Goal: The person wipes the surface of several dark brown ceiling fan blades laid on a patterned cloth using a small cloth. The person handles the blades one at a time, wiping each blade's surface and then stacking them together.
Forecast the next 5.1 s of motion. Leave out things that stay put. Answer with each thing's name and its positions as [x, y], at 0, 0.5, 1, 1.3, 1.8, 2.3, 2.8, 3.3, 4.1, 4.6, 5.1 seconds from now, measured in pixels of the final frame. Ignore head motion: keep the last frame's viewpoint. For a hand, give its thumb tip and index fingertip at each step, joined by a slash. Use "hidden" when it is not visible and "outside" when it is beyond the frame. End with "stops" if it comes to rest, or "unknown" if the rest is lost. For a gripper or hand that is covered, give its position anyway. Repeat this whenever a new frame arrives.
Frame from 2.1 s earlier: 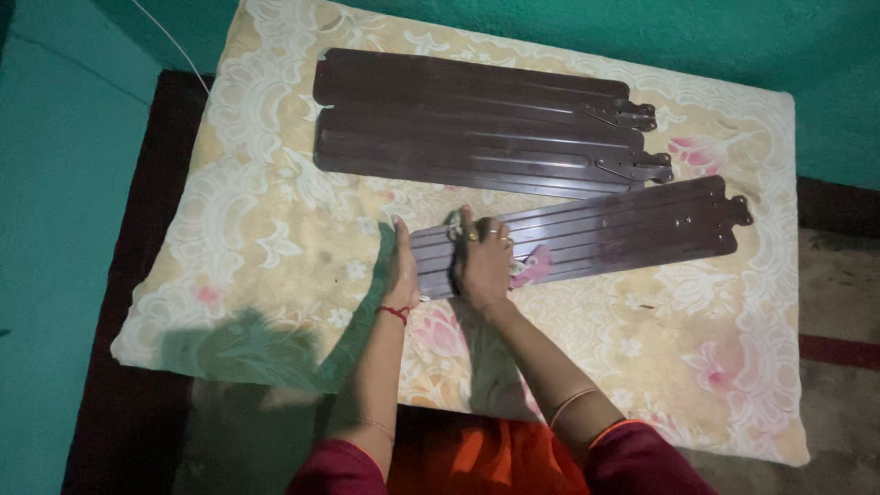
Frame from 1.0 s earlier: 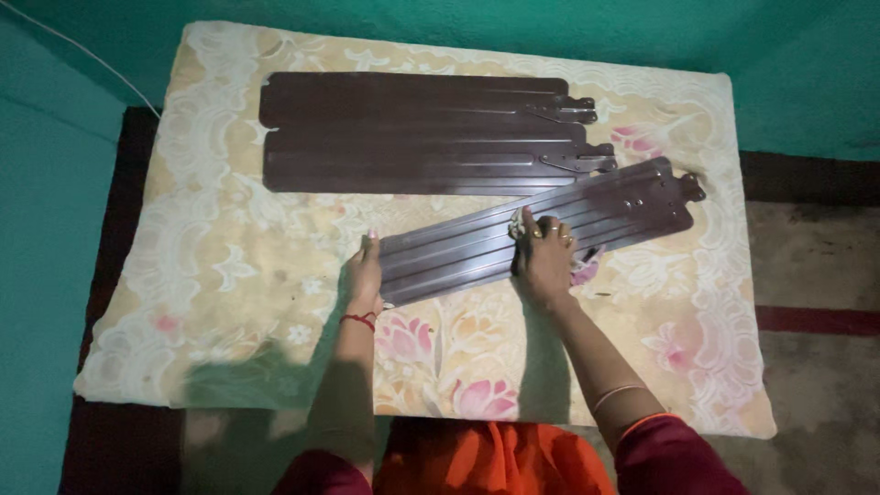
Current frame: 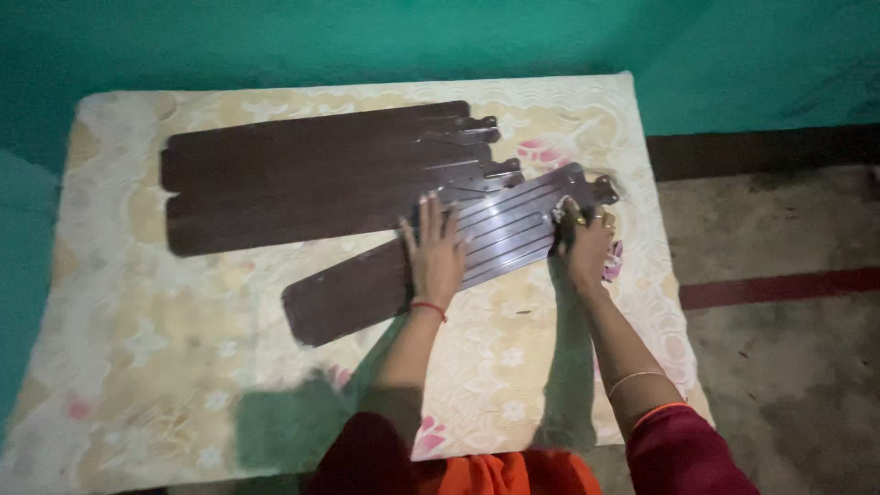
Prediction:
dark brown fan blade: [447, 257] [428, 261] [429, 261] [425, 264] [428, 259] [428, 259] [429, 256] [426, 259] [424, 263] [432, 258] [425, 271]
small pink and white wiping cloth: [594, 241] [609, 232] [621, 235] [621, 233] [629, 236] [634, 226] [636, 230] [632, 232] [632, 236] [636, 236] [636, 279]
left hand: [471, 239]/[455, 201] [502, 229]/[492, 194] [502, 226]/[490, 193] [503, 227]/[492, 193] [500, 226]/[489, 193] [497, 227]/[487, 193] [501, 225]/[491, 191] [500, 225]/[489, 191] [501, 228]/[489, 195] [504, 229]/[479, 192] [498, 267]/[450, 214]
right hand: [566, 243]/[567, 202] [583, 222]/[577, 188] [590, 231]/[576, 195] [590, 218]/[580, 191] [591, 232]/[582, 207] [586, 210]/[596, 199] [600, 180]/[606, 191] [582, 204]/[572, 186] [579, 230]/[572, 202] [599, 192]/[610, 196] [595, 244]/[598, 236]

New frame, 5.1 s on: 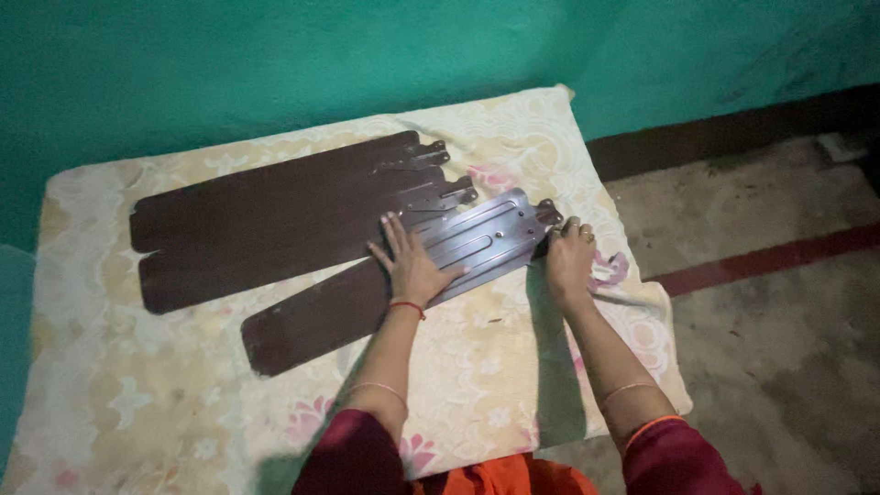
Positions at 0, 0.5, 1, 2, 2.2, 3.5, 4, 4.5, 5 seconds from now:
dark brown fan blade: [399, 282] [404, 304] [404, 295] [406, 321] [407, 322] [385, 299] [397, 296] [391, 297] [411, 298]
small pink and white wiping cloth: [598, 265] [606, 278] [598, 228] [460, 269] [435, 283] [366, 322] [366, 330] [342, 348] [323, 371]
left hand: [466, 269]/[416, 227] [452, 293]/[392, 251] [449, 269]/[429, 255] [437, 348]/[431, 326] [411, 347]/[394, 324] [180, 341]/[231, 327] [235, 329]/[273, 326] [225, 340]/[265, 331] [233, 342]/[284, 324]
right hand: [556, 237]/[559, 230] [574, 259]/[569, 243] [590, 197]/[596, 195] [476, 279]/[457, 245] [448, 286]/[433, 259] [338, 329]/[324, 282] [326, 322]/[313, 294] [296, 343]/[278, 314] [288, 399]/[254, 379]

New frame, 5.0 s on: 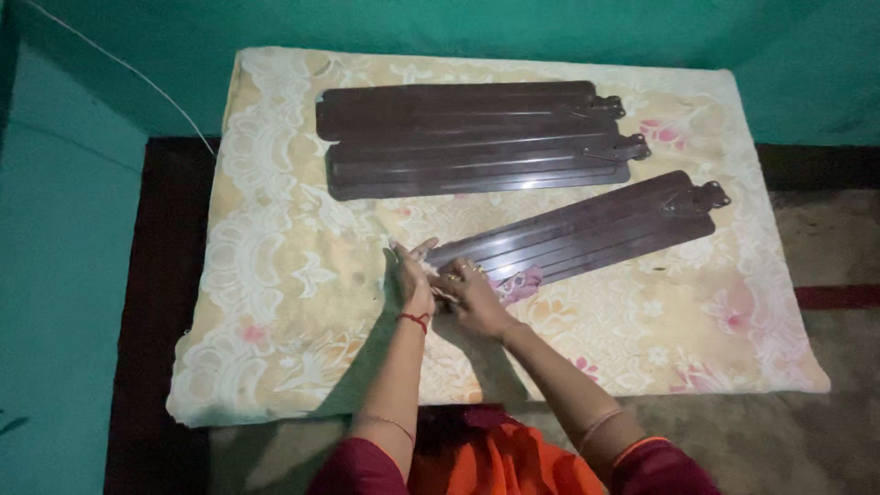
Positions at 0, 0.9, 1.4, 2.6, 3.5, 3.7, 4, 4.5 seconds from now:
dark brown fan blade: [572, 239] [571, 229] [576, 230] [576, 220] stops
small pink and white wiping cloth: [498, 283] [470, 239] [459, 241] [460, 241] [459, 242] [436, 239] [472, 232] [469, 232]
left hand: [394, 244]/[434, 240] [409, 240]/[442, 236] [411, 243]/[418, 244] [421, 238]/[438, 238] [399, 248]/[431, 238] [397, 247]/[430, 241] [406, 238]/[416, 238] [419, 242]/[426, 245]
right hand: [458, 301]/[431, 276] [475, 257]/[464, 230] [467, 253]/[456, 226] [465, 263]/[451, 237] [460, 262]/[442, 239] [448, 270]/[429, 242] [482, 243]/[467, 219] [475, 248]/[460, 220]

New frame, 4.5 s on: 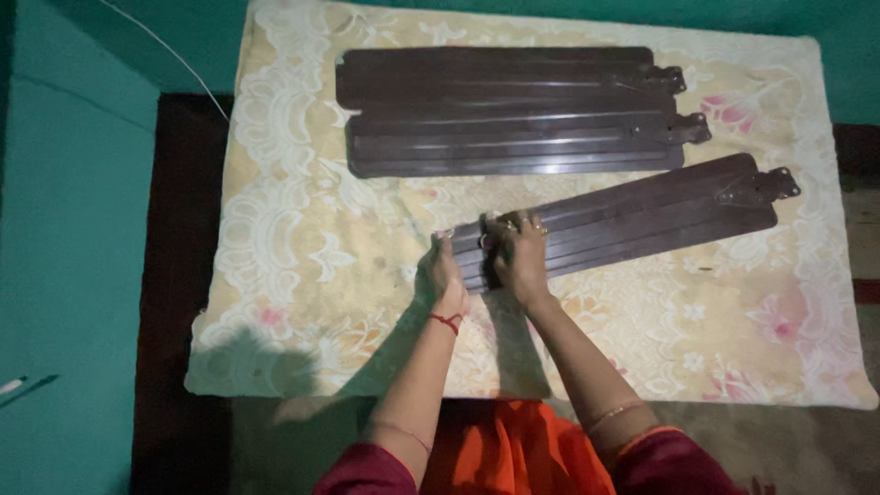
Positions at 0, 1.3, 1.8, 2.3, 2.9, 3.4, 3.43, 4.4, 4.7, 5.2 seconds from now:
small pink and white wiping cloth: [495, 234] [470, 261] [473, 269] [474, 274] [508, 269] [508, 280] [506, 278] [470, 257] [526, 219] [479, 235]
right hand: [501, 251]/[487, 219] [478, 283]/[467, 259] [482, 286]/[478, 270] [479, 291]/[465, 270] [499, 283]/[495, 271] [497, 286]/[499, 287] [494, 289]/[494, 286] [478, 276]/[465, 243] [527, 240]/[538, 197] [472, 248]/[482, 208]

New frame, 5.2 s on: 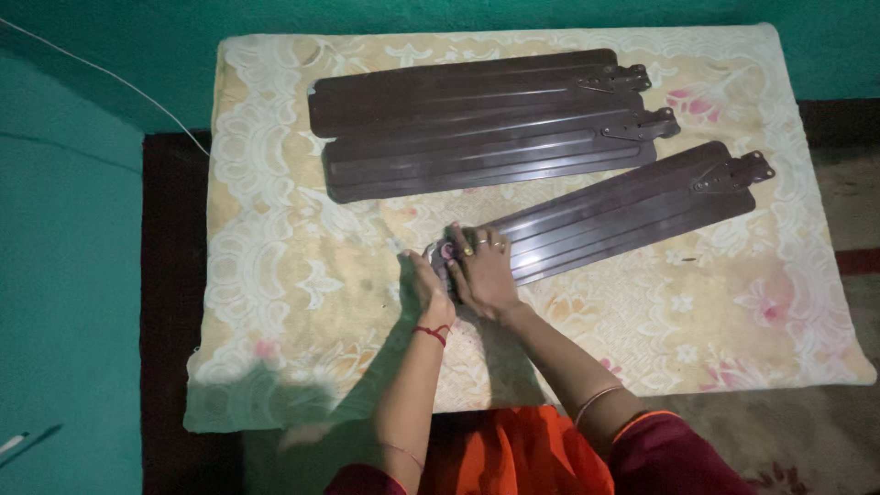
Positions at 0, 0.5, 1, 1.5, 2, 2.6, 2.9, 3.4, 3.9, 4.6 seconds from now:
small pink and white wiping cloth: [457, 249] [481, 271] [525, 226] [477, 250] [491, 238] [496, 222] [465, 231] [457, 290] [537, 243] [453, 276]
left hand: [410, 252]/[438, 240] [426, 249]/[430, 245] [442, 253]/[436, 248] [441, 253]/[435, 246] [441, 253]/[435, 249] [404, 257]/[409, 256] [397, 255]/[418, 254] [420, 247]/[427, 246] [429, 254]/[432, 249] [427, 239]/[434, 240]
right hand: [451, 263]/[457, 222] [492, 283]/[475, 261] [526, 246]/[522, 223] [484, 274]/[469, 248] [512, 253]/[506, 232] [505, 242]/[493, 212] [470, 250]/[457, 226] [477, 306]/[451, 287] [541, 263]/[534, 233] [451, 314]/[437, 294]

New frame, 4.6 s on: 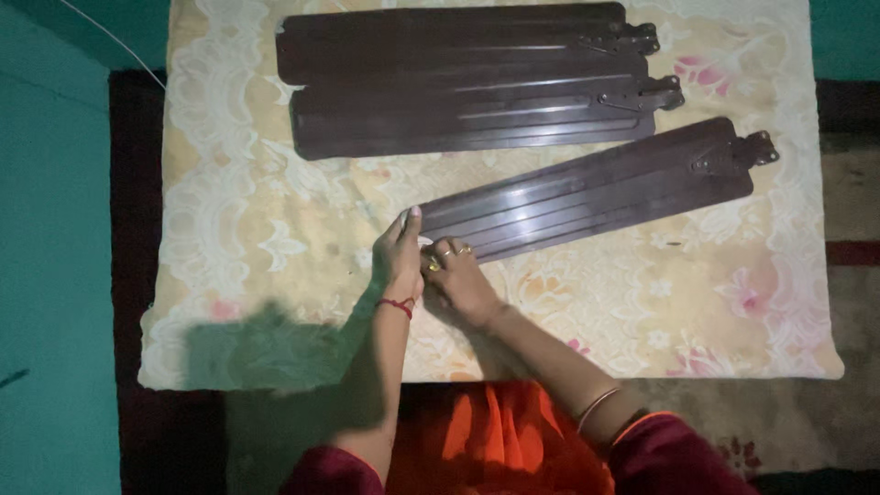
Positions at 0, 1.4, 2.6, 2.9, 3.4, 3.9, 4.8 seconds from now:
dark brown fan blade: [586, 198] [587, 204] [602, 198] [601, 202] [586, 206] [585, 210] [583, 217]
small pink and white wiping cloth: [435, 252] [551, 197] [563, 180] [522, 196] [539, 205] [593, 175] [596, 196]
left hand: [409, 210]/[418, 211] [486, 190]/[468, 158] [496, 189]/[470, 158] [493, 191]/[471, 157] [522, 205]/[508, 164] [519, 204]/[510, 167] [529, 197]/[508, 162]
right hand: [430, 292]/[416, 270] [554, 219]/[546, 182] [562, 205]/[557, 166] [527, 233]/[513, 194] [551, 226]/[540, 199] [578, 192]/[592, 156] [597, 219]/[595, 192]

